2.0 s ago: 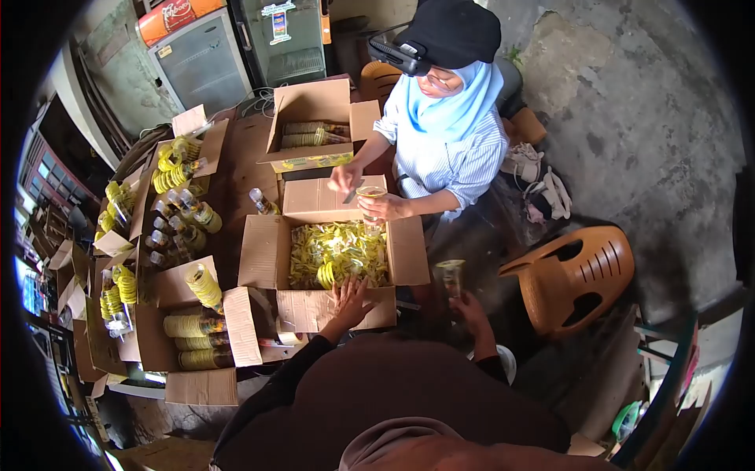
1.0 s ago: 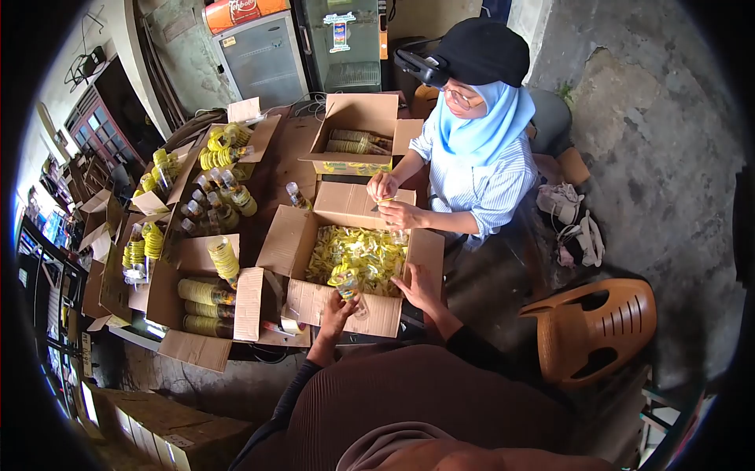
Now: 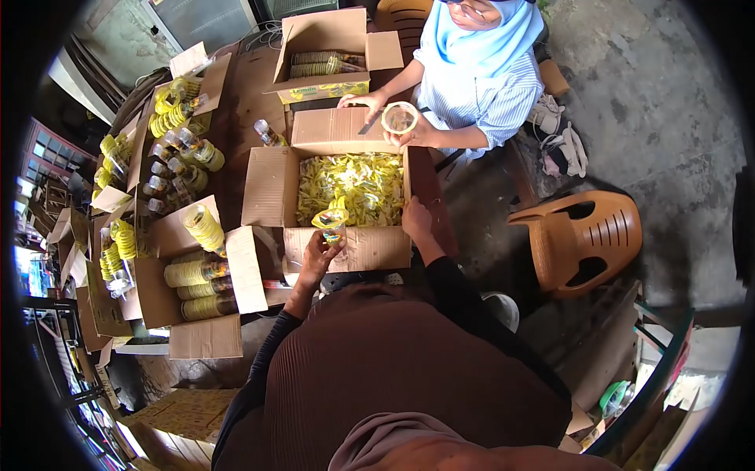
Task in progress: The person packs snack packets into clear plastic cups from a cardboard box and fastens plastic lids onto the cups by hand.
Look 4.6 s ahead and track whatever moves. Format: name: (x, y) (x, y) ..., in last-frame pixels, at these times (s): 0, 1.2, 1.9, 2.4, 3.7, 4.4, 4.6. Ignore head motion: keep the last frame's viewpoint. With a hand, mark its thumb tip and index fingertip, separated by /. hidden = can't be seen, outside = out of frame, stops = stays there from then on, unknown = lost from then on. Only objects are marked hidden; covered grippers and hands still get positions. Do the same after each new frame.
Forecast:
clear plastic cup with yellow rim: (330, 225) (357, 227) (390, 245) (397, 234) (363, 233) (389, 241) (387, 235)
left hand: (342, 239)/(335, 229) (373, 249)/(352, 214) (397, 260)/(395, 241) (403, 247)/(396, 223) (375, 251)/(353, 210) (401, 254)/(386, 235) (398, 245)/(378, 227)
right hand: (404, 199)/(411, 199) (359, 217)/(365, 212) (389, 238)/(389, 227) (392, 214)/(395, 211) (361, 220)/(367, 205) (395, 228)/(397, 227) (387, 224)/(390, 219)

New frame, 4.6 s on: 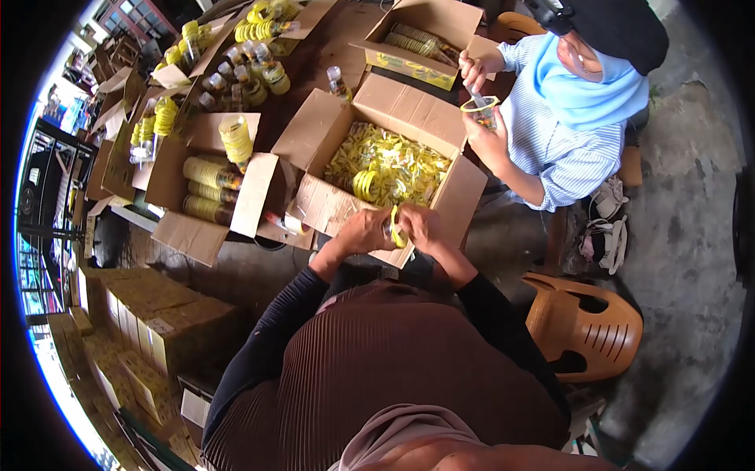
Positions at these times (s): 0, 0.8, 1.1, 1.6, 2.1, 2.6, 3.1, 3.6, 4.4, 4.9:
clear plastic cup with yellow rim: (394, 227) (340, 228) (275, 210) (264, 178) (260, 173) (264, 172) (258, 173) (305, 195) (320, 190) (345, 189)
left hand: (399, 242)/(390, 215) (351, 234)/(337, 215) (295, 211)/(277, 200) (281, 182)/(268, 166) (273, 182)/(263, 161) (274, 183)/(269, 165) (262, 187)/(263, 167) (308, 205)/(304, 173) (316, 211)/(326, 190) (350, 193)/(337, 170)
right hand: (400, 217)/(405, 214) (418, 181)/(421, 182) (394, 190)/(398, 173) (365, 200)/(361, 194) (351, 204)/(351, 201) (339, 204)/(341, 200) (356, 167)/(368, 151) (310, 188)/(321, 180) (323, 179)/(330, 173) (412, 136)/(413, 143)

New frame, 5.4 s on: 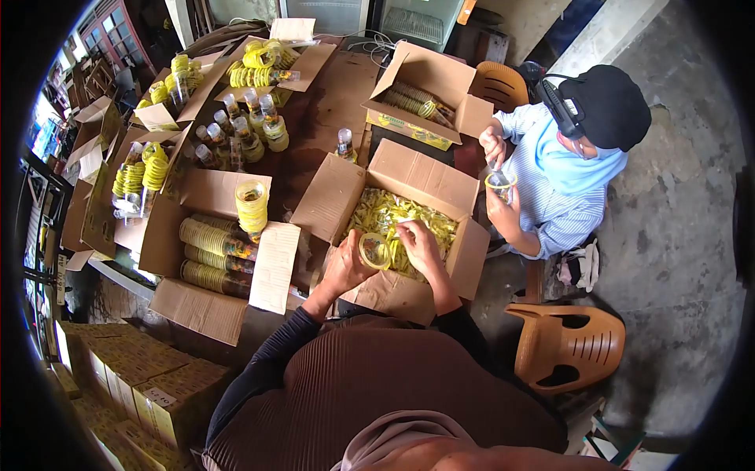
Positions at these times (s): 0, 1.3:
clear plastic cup with yellow rim: (374, 251) (378, 269)
left hand: (380, 262)/(362, 232) (375, 278)/(379, 264)
right hand: (395, 232)/(401, 223) (377, 254)/(383, 254)

